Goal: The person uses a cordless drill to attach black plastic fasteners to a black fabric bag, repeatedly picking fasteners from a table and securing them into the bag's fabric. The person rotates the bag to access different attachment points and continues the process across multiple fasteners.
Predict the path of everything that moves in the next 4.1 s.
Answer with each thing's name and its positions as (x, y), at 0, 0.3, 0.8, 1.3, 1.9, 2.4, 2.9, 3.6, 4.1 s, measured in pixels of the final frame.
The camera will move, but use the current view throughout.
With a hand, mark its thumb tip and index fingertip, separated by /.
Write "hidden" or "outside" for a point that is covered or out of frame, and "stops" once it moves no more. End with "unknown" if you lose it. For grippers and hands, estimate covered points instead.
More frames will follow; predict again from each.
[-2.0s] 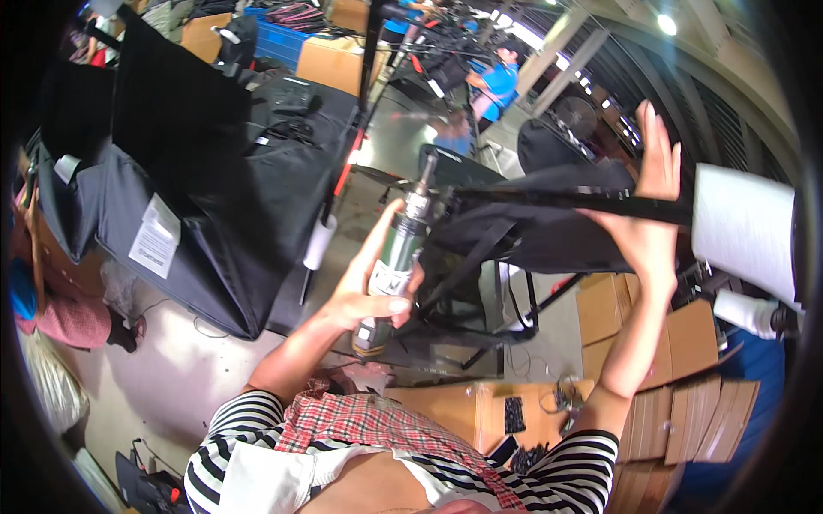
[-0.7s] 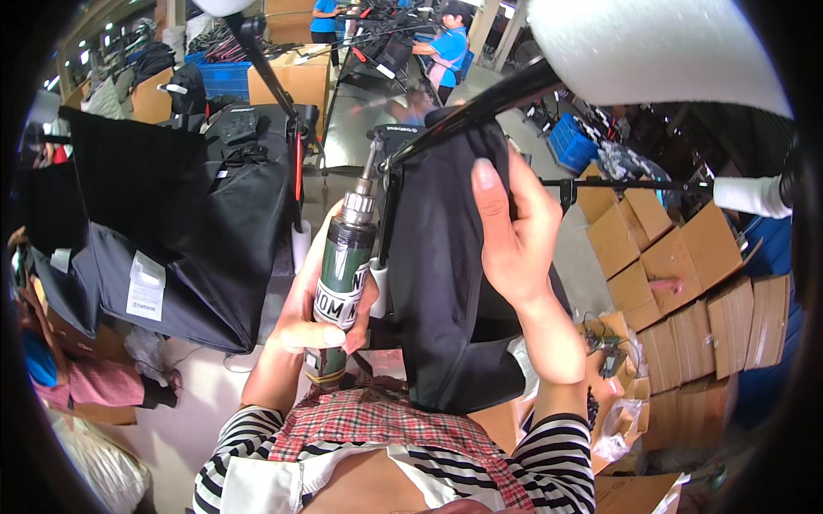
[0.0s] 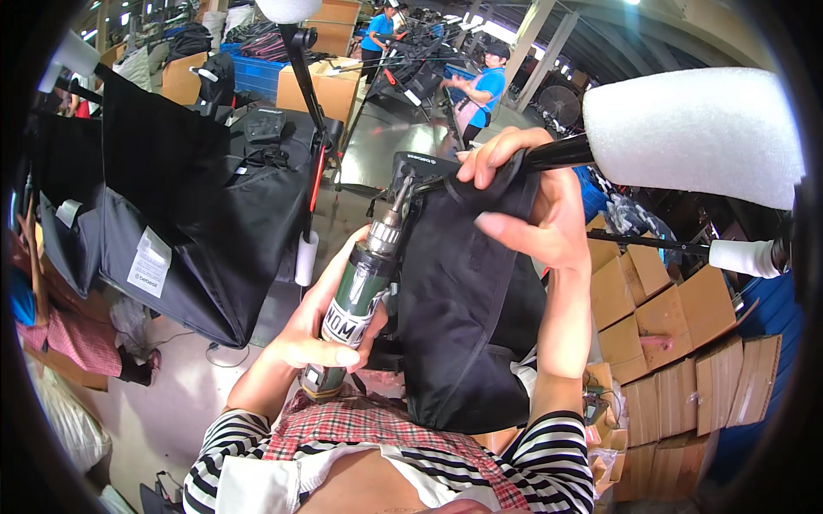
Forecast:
green cordless drill: (360, 293) (370, 307) (411, 320) (435, 328) (392, 352) (394, 360) (422, 388) (417, 373) (348, 290)
black fabric bag on folding frame: (469, 283) (472, 287) (488, 292) (491, 300) (482, 329) (482, 329) (482, 329) (482, 329) (471, 283)
small black fastener: (411, 173) (449, 179) (511, 186) (515, 179) hidden hidden hidden hidden hidden
small black fastener: hidden hidden hidden hidden hidden hidden (575, 313) (538, 295) (419, 139)
left hand: (359, 360)/(364, 232) (382, 384)/(384, 237) (415, 402)/(432, 246) (433, 397)/(452, 250) (331, 405)/(401, 384) (343, 422)/(405, 382) (392, 461)/(439, 332) (373, 447)/(452, 325) (310, 354)/(366, 207)
right hand: (477, 218)/(487, 158) (501, 168)/(507, 136) (530, 183)/(516, 137) (527, 187)/(516, 143) (552, 394)/(551, 392) (511, 424)/(510, 421) (572, 322)/(582, 310) (534, 296)/(547, 283) (381, 357)/(377, 317)

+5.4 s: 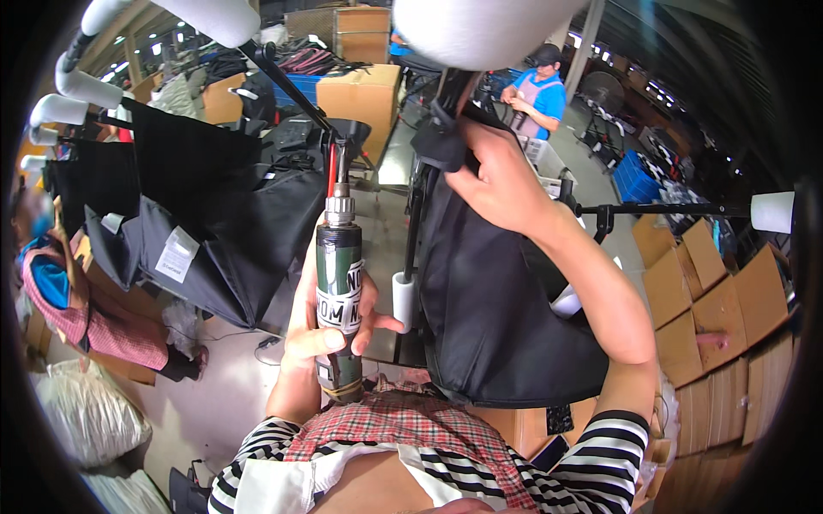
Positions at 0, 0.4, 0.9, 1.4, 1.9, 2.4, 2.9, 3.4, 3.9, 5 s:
green cordless drill: (339, 285) (335, 250) (369, 189) (382, 187) (397, 288) (416, 296) (416, 302) (417, 304) (409, 298) (406, 291)
black fabric bag on folding frame: (495, 276) (495, 276) (492, 289) (490, 283) (493, 285) (491, 287) (500, 297) (497, 298) (492, 296) (487, 298)
small black fastener: (342, 141) (339, 97) (362, 43) (371, 40) (444, 166) (447, 161) (447, 156) (447, 154) (443, 162) (445, 164)
left hand: (338, 335)/(330, 221) (338, 292)/(326, 182) (391, 223)/(346, 120) (417, 218)/(354, 115) (422, 356)/(395, 228) (436, 342)/(418, 228) (416, 336)/(433, 239) (423, 335)/(432, 241) (403, 338)/(418, 243) (425, 347)/(404, 214)
right hand: (444, 158)/(439, 142) (431, 162)/(448, 146) (459, 170)/(467, 168) (448, 148)/(460, 105) (461, 163)/(447, 133) (457, 161)/(460, 136) (460, 161)/(454, 128) (456, 158)/(458, 127) (457, 184)/(464, 123) (462, 176)/(444, 133)

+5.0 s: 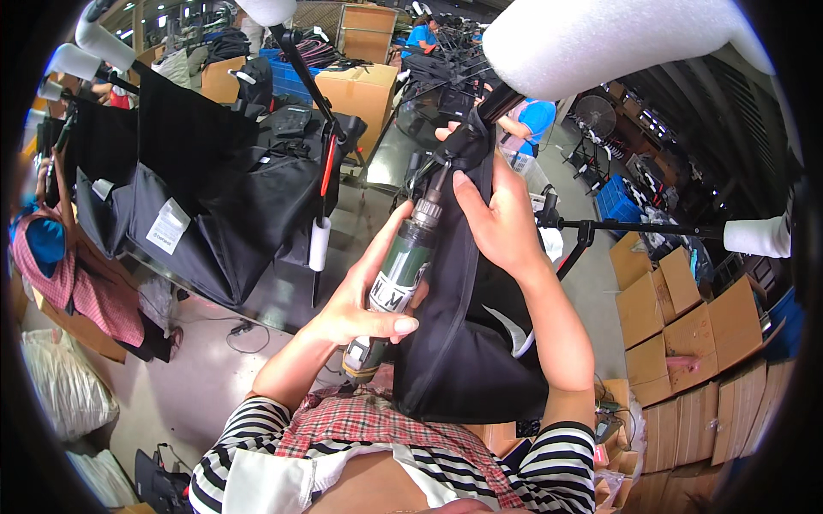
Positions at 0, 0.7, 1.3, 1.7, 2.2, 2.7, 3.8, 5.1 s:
green cordless drill: (400, 276) (399, 273) (400, 281) (409, 274) (312, 387) (469, 333) (497, 306) (511, 297)
black fabric bag on folding frame: (469, 296) (468, 294) (470, 295) (475, 292) (472, 296) (466, 268) (509, 257) (505, 242)
left hand: (415, 329)/(404, 206) (413, 332)/(402, 206) (382, 316)/(417, 224) (376, 306)/(431, 250) (364, 389)/(375, 363) (484, 330)/(494, 306) (503, 307)/(524, 274) (513, 305)/(531, 267)
right hand: (462, 175)/(451, 135) (461, 175)/(455, 137) (460, 177)/(452, 138) (459, 180)/(455, 136) (580, 327)/(570, 333) (473, 355)/(469, 346) (678, 431)/(671, 425) (566, 275)/(571, 281)

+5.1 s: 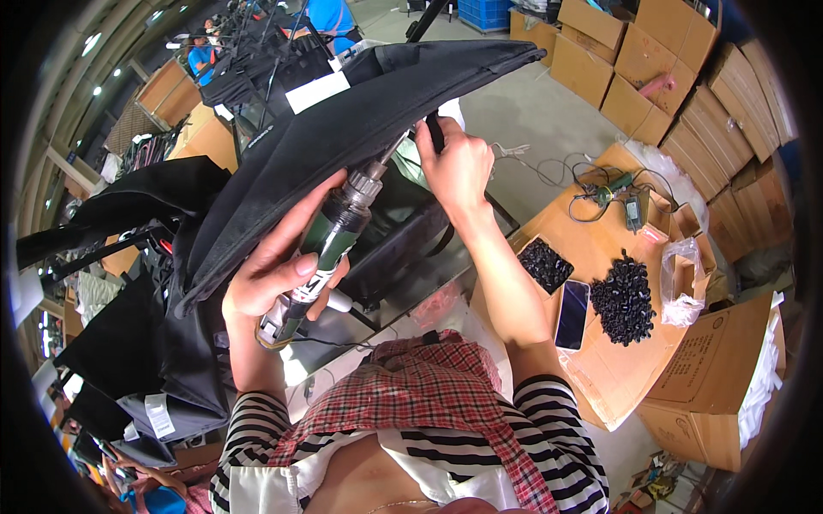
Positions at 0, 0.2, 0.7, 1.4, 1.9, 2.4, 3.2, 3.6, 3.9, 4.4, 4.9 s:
green cordless drill: (325, 244) (320, 240) (323, 237) (337, 263) (317, 407) (355, 426) (319, 378) (342, 311) (343, 309) (344, 292) (348, 357)
black fabric bag on folding frame: (334, 161) (330, 151) (331, 148) (353, 167) (367, 230) (298, 258) (211, 335) (202, 340) stops
black fabric bag on folding frame: hidden hidden hidden hidden hidden (248, 84) (248, 84) (248, 84) (268, 81) (234, 104) (261, 151)
left hand: (314, 265)/(336, 179) (311, 258)/(334, 170) (311, 255)/(334, 168) (327, 275)/(346, 207) (366, 350)/(376, 321) (351, 397)/(354, 387) (317, 356)/(317, 346) (333, 306)/(339, 306) (341, 303)/(344, 312) (341, 282)/(346, 282) (345, 341)/(352, 327)
right hand: (422, 124)/(439, 121) (420, 115)/(438, 113) (412, 131)/(421, 142) (442, 146)/(456, 133) (538, 136)/(548, 127) (359, 143)/(344, 163) (240, 268)/(248, 286) (324, 147)/(336, 155) (324, 38)/(339, 40) (301, 118)/(309, 123) (324, 237)/(329, 212)

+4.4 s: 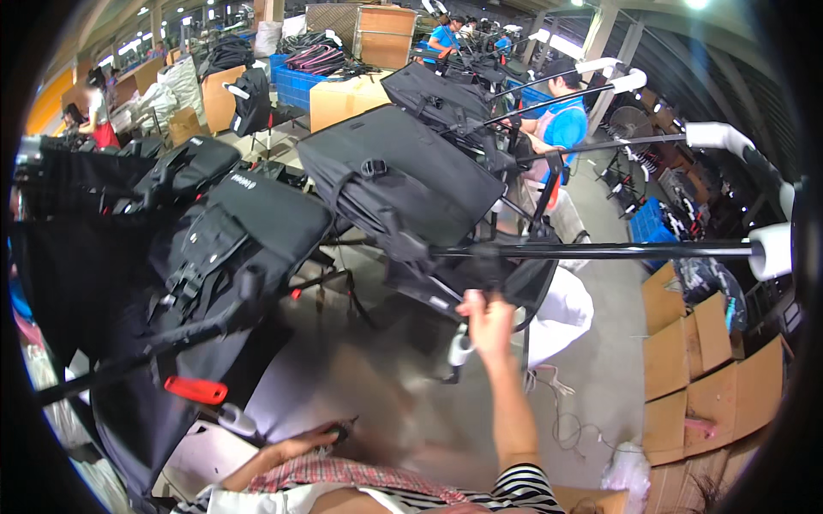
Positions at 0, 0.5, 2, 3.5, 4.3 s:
green cordless drill: (332, 438) (284, 489) outside outside (193, 489)
black fabric bag on folding frame: (431, 206) (402, 374) (451, 387) (451, 387) (459, 339)
small black fastener: hidden hidden outside (303, 503) (206, 439)
left hand: (337, 436)/(341, 425) (296, 493)/(310, 471) outside/(330, 510) outside/(261, 499) (167, 497)/(216, 475)
right hand: (469, 289)/(469, 296) (366, 444)/(394, 422) outside (324, 502)/(315, 502) (428, 219)/(435, 211)

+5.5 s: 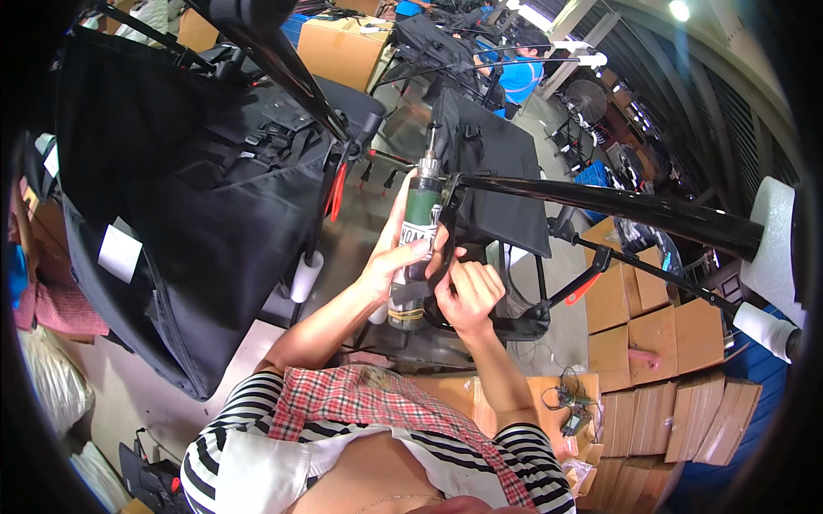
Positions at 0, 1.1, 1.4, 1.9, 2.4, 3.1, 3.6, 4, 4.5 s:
green cordless drill: (417, 238) (375, 261) (363, 296) (350, 325) (341, 320) (406, 351) (459, 361) (495, 368) (432, 377)
black fabric bag on folding frame: (495, 212) (507, 168) (544, 227) (481, 310) (506, 326) (511, 322) (524, 328) (537, 330) (518, 339)
small black fastener: (435, 125) (393, 121) (395, 116) (418, 129) (403, 156) (532, 201) (605, 215) (617, 215) hidden
left hand: (425, 244)/(417, 176) (385, 290)/(377, 186) (367, 344)/(363, 190) (320, 366)/(360, 231) (324, 354)/(363, 244) (398, 441)/(428, 250) (464, 450)/(489, 260) (496, 438)/(522, 269) (343, 422)/(436, 434)
right hand: (449, 264)/(451, 262) (464, 123)/(470, 119) (597, 201)/(634, 144) (463, 339)/(468, 303) (616, 211)/(627, 186) (586, 187)/(604, 156) (606, 208)/(611, 152) (617, 216)/(620, 160) (618, 337)/(617, 330)

